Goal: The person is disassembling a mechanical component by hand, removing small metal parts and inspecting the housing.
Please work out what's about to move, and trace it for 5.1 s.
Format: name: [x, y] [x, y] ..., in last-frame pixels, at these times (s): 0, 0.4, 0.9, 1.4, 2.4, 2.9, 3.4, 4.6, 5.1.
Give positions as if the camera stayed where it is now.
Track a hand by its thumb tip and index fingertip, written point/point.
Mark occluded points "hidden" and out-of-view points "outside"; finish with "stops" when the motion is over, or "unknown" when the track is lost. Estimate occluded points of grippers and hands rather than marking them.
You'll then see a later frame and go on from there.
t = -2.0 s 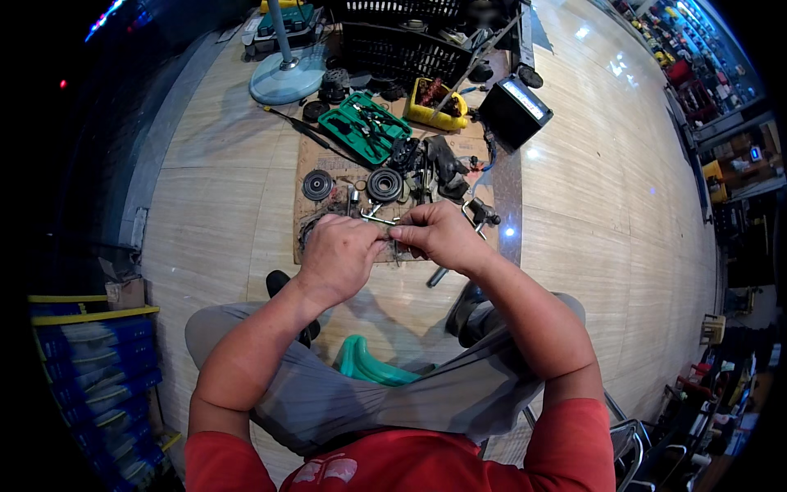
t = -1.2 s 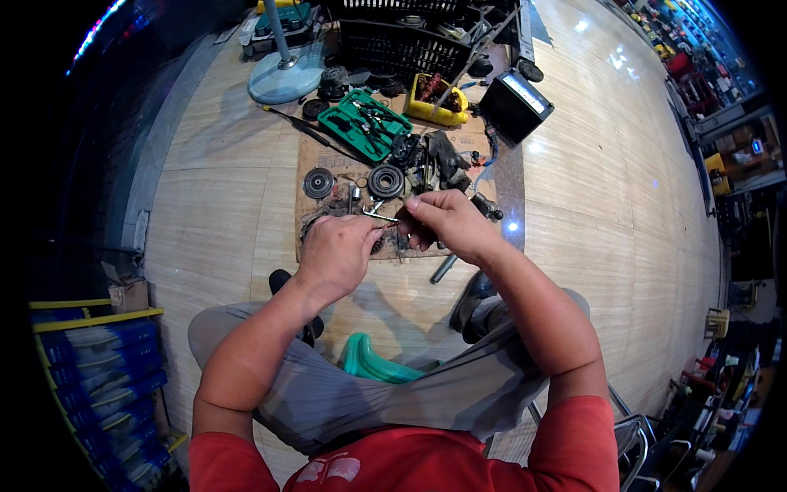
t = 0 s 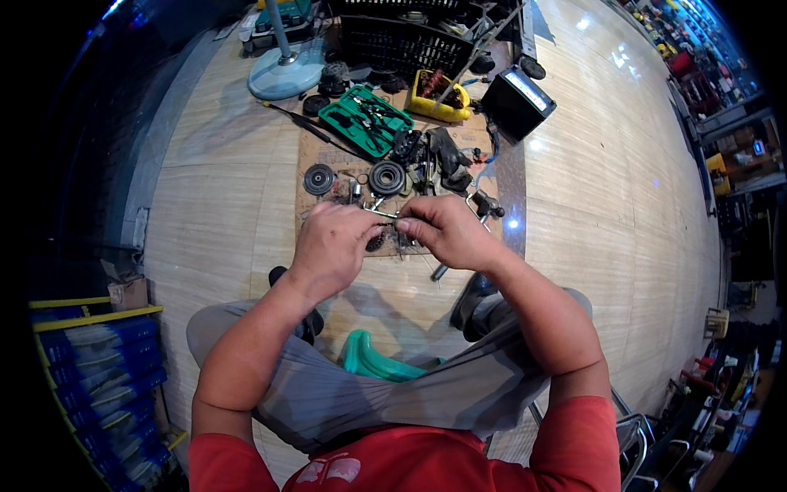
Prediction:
twisted copper wire: [389, 224] [378, 213] [388, 220] [389, 228] [386, 209] [382, 206] [388, 216] [377, 201] [377, 204]
left hand: [375, 231]/[375, 224] [367, 223]/[364, 220] [377, 233]/[375, 228] [380, 240]/[378, 236] [382, 221]/[386, 217] [379, 217]/[388, 219] [379, 225]/[381, 224] [370, 207]/[384, 209] [375, 212]/[383, 212]
right hand: [399, 227]/[399, 224] [404, 232]/[395, 201] [400, 221]/[401, 222] [396, 229]/[400, 225] [413, 197]/[406, 198] [407, 199]/[395, 201] [398, 226]/[404, 217] [405, 219]/[406, 174] [403, 214]/[406, 199]

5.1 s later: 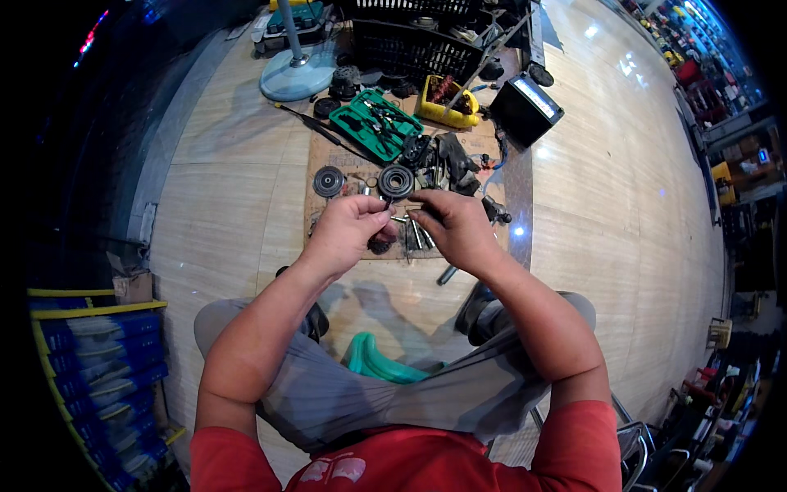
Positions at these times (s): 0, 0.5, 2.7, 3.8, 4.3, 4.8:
twisted copper wire: [389, 205] [398, 219] [397, 235] stops
left hand: [386, 214]/[394, 213] [389, 216]/[385, 212] [389, 240]/[384, 238] [386, 244]/[382, 241] [381, 246]/[383, 240] [380, 242]/[382, 235]
right hand: [414, 216]/[417, 201] [408, 227]/[415, 234] stops

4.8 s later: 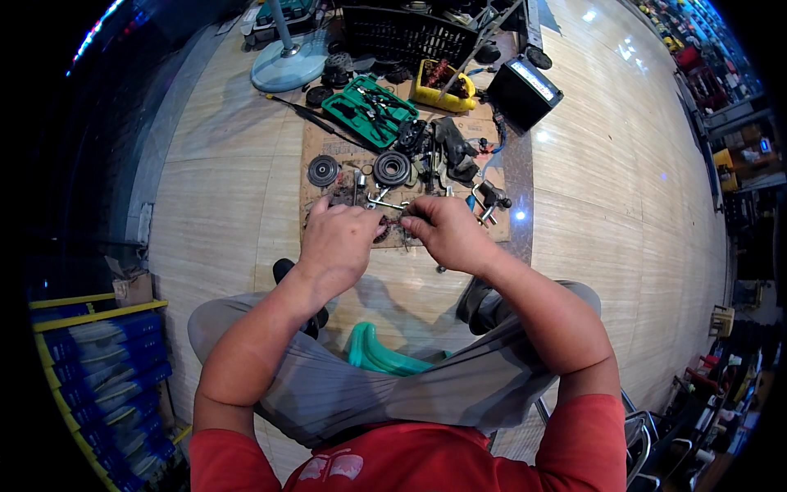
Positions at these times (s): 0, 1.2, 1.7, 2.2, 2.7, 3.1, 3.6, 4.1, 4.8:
twisted copper wire: [392, 223] [393, 224] [393, 220] [391, 223] [398, 247] [398, 247] [398, 247] [396, 243] [394, 241]
left hand: [374, 232]/[376, 225] [379, 233]/[377, 229] [382, 227]/[382, 219] [375, 229]/[380, 221] [380, 249]/[389, 241] [385, 257]/[388, 251] [383, 253]/[383, 248] [381, 248]/[386, 238] [380, 245]/[381, 244]
right hand: [406, 222]/[411, 220] [405, 225]/[411, 223] [407, 220]/[413, 221] [400, 231]/[408, 235] [402, 254]/[410, 260] [408, 252]/[416, 249] [404, 248]/[412, 255] [407, 248]/[418, 248] [403, 245]/[411, 246]

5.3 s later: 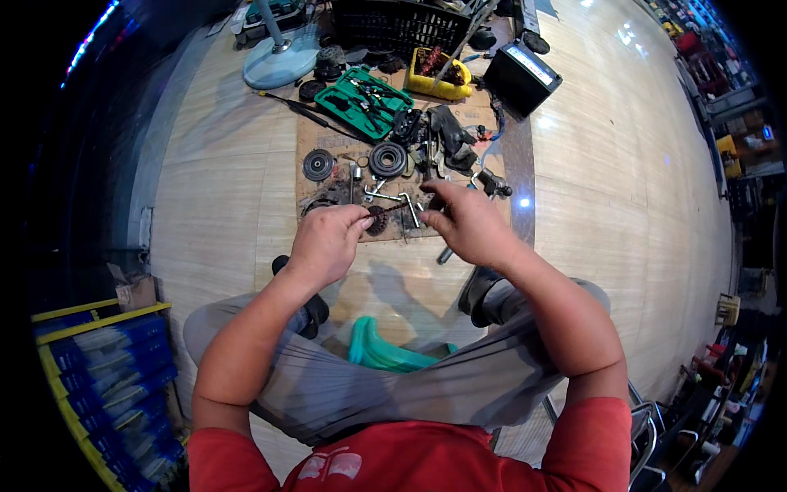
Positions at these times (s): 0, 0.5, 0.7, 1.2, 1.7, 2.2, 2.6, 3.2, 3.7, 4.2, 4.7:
twisted copper wire: [390, 209] [391, 218] [393, 211] [391, 209] [390, 204] [389, 209] [387, 206] [386, 206] [417, 165] [394, 201] [398, 211]
left hand: [366, 222]/[365, 219] [374, 227]/[373, 225] [370, 224]/[370, 222] [365, 224]/[368, 204] [360, 210]/[365, 211] [361, 207]/[362, 215] [359, 204]/[358, 214] [360, 203]/[359, 215] [353, 170]/[360, 159] [363, 192]/[371, 195] [378, 201]/[384, 204]
right hand: [423, 216]/[428, 193] [408, 223]/[424, 216] [412, 217]/[423, 202] [418, 212]/[427, 207] [417, 205]/[424, 203] [415, 215]/[422, 215] [411, 214]/[423, 215] [411, 220]/[417, 216] [441, 180]/[436, 193] [422, 202]/[423, 223] [410, 225]/[407, 217]

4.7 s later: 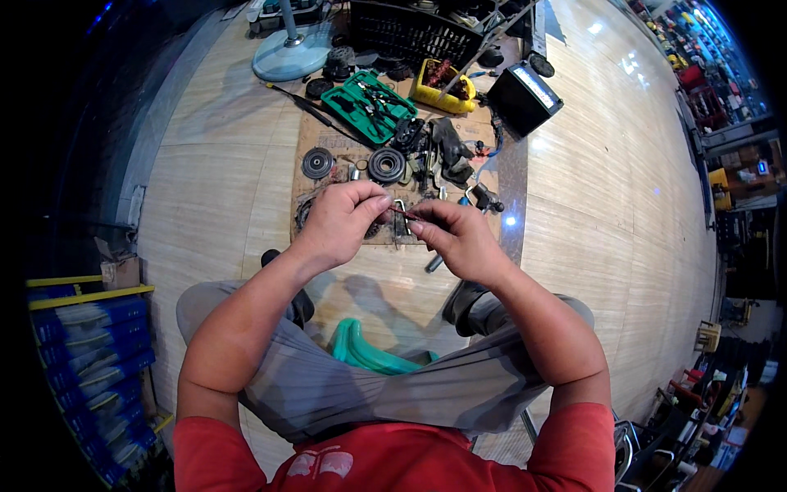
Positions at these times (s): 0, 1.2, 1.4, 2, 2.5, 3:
twisted copper wire: [402, 214] [404, 203] [403, 202] [409, 194] [411, 201] [470, 144]
left hand: [384, 202]/[388, 206] [384, 204]/[383, 206] [379, 198]/[376, 201] [379, 192]/[378, 198] [383, 194]/[384, 197] [344, 151]/[346, 135]
right hand: [413, 228]/[410, 220] [421, 213]/[423, 202] [422, 217]/[425, 211] [437, 203]/[438, 200] [434, 213]/[440, 210] [488, 167]/[488, 173]

